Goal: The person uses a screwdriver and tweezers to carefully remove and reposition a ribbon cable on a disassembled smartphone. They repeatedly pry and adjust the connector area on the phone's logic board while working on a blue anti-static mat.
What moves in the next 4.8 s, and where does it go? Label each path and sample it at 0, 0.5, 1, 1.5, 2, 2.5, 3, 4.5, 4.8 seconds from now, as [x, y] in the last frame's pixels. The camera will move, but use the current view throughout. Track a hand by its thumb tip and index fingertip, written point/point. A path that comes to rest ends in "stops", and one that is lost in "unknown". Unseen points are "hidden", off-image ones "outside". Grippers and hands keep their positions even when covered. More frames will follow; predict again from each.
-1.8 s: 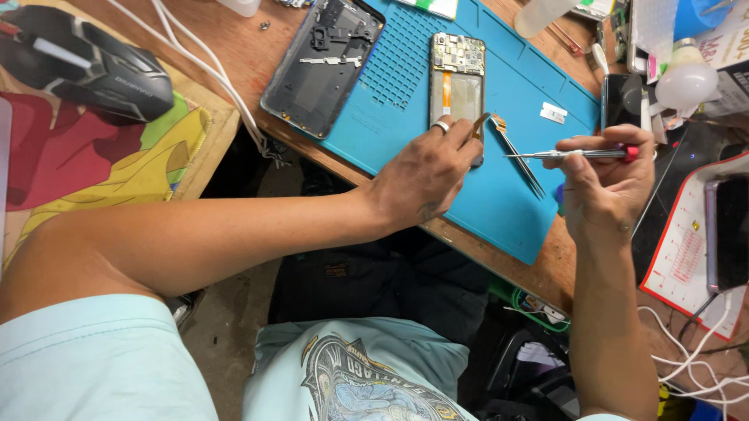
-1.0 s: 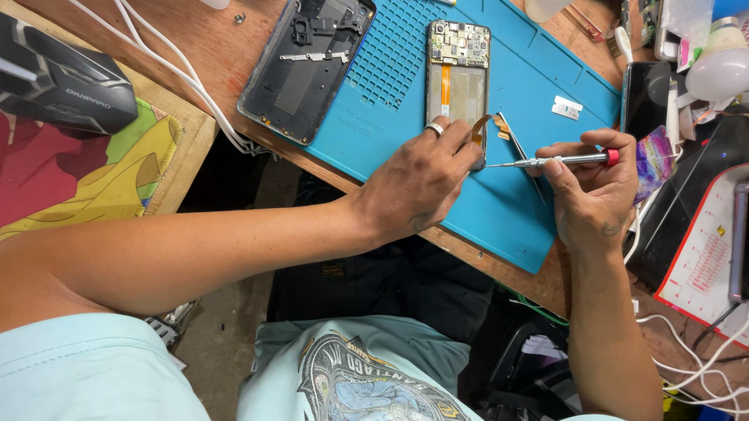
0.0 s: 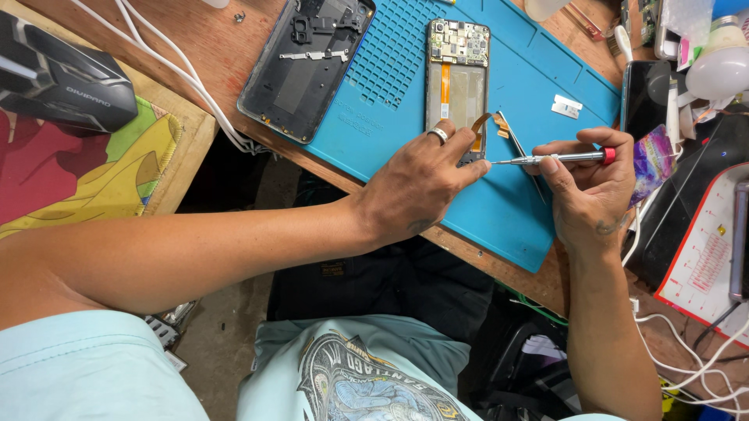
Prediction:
silver screwdriver with red cap: [558, 158] [558, 158] [574, 159] [561, 167] stops
left hand: [457, 173]/[484, 160] [457, 180]/[485, 165] [457, 174]/[472, 172] [451, 168]/[466, 160] stops
right hand: [549, 160]/[584, 140] [550, 160]/[584, 141] [563, 159]/[604, 145] [547, 165]/[594, 155] [549, 164]/[597, 157] [550, 168]/[596, 157] [544, 166]/[592, 156] [551, 167]/[602, 161] [543, 169]/[594, 160]

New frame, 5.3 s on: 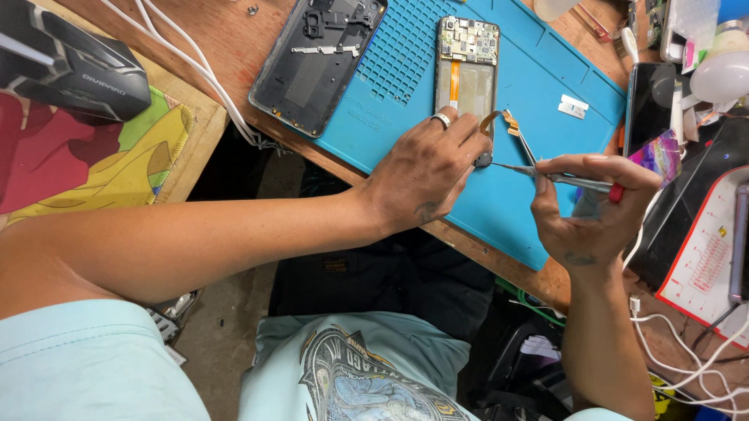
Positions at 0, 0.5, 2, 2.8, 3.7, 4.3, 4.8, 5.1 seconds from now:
silver screwdriver with red cap: [564, 179] [531, 156] [550, 167] [577, 100] [557, 85] stops
orange ribbon cable: [489, 119] [489, 119] [489, 119] [489, 119] [489, 119] [478, 137] [468, 146] [472, 145]
left hand: [459, 168]/[477, 151] [456, 166]/[478, 144] [468, 170]/[481, 160] [481, 189]/[479, 163] [474, 189]/[471, 171] [437, 223]/[471, 158] [437, 224]/[470, 159] [444, 211]/[467, 154]
right hand: [540, 173]/[597, 164] [508, 147]/[541, 138] [522, 165]/[569, 162] [567, 110]/[595, 107] [508, 146]/[528, 136] [477, 152]/[486, 143] [473, 156]/[479, 143] [474, 156]/[483, 150]

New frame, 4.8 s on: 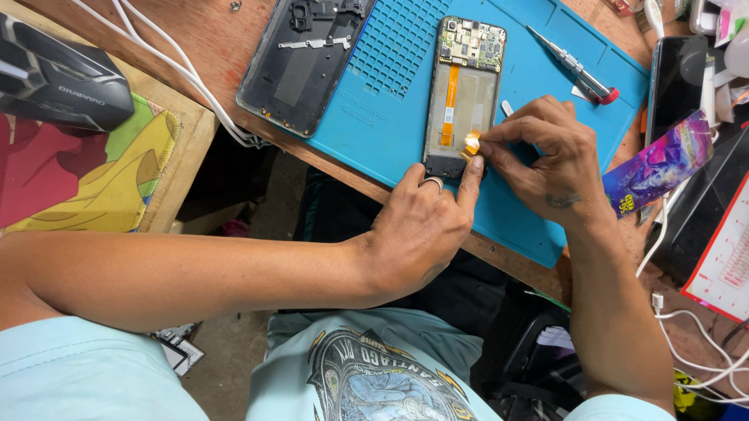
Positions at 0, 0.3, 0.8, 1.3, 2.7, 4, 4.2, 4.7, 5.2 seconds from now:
orange ribbon cable: [472, 144] [477, 142] [483, 148] [488, 141] [499, 117] [499, 129] [500, 132] [504, 129] [510, 122]
left hand: [442, 224]/[476, 155] [449, 211]/[473, 150] [445, 212]/[473, 149] [445, 204]/[475, 155] [461, 188]/[471, 164] [449, 200]/[474, 164] [455, 201]/[477, 163] [465, 188]/[480, 170] [467, 188]/[480, 168]
right hand: [480, 150]/[487, 136] [481, 150]/[491, 144] [487, 152]/[498, 145] [494, 148]/[507, 140] [485, 121]/[504, 100] [484, 115]/[501, 121] stops

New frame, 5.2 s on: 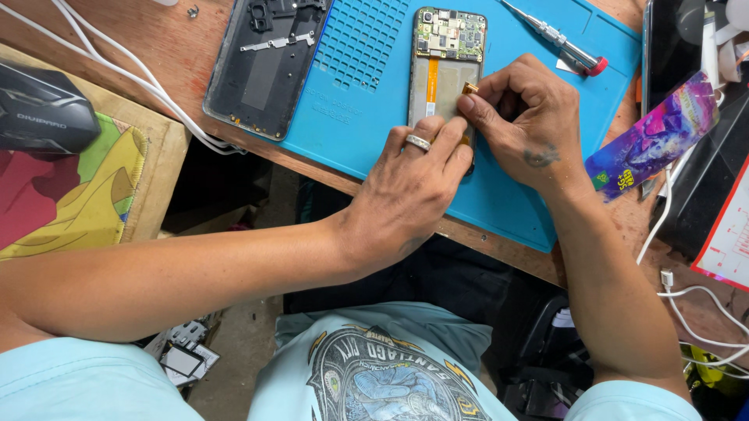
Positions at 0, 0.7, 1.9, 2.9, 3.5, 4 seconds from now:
left hand: [445, 177]/[456, 156] [437, 190]/[457, 152] [459, 169]/[458, 110] stops
right hand: [459, 100]/[479, 101] [461, 86]/[481, 53] [469, 81]/[479, 66] [467, 86]/[475, 68] [463, 82]/[483, 83] [499, 89]/[474, 65]

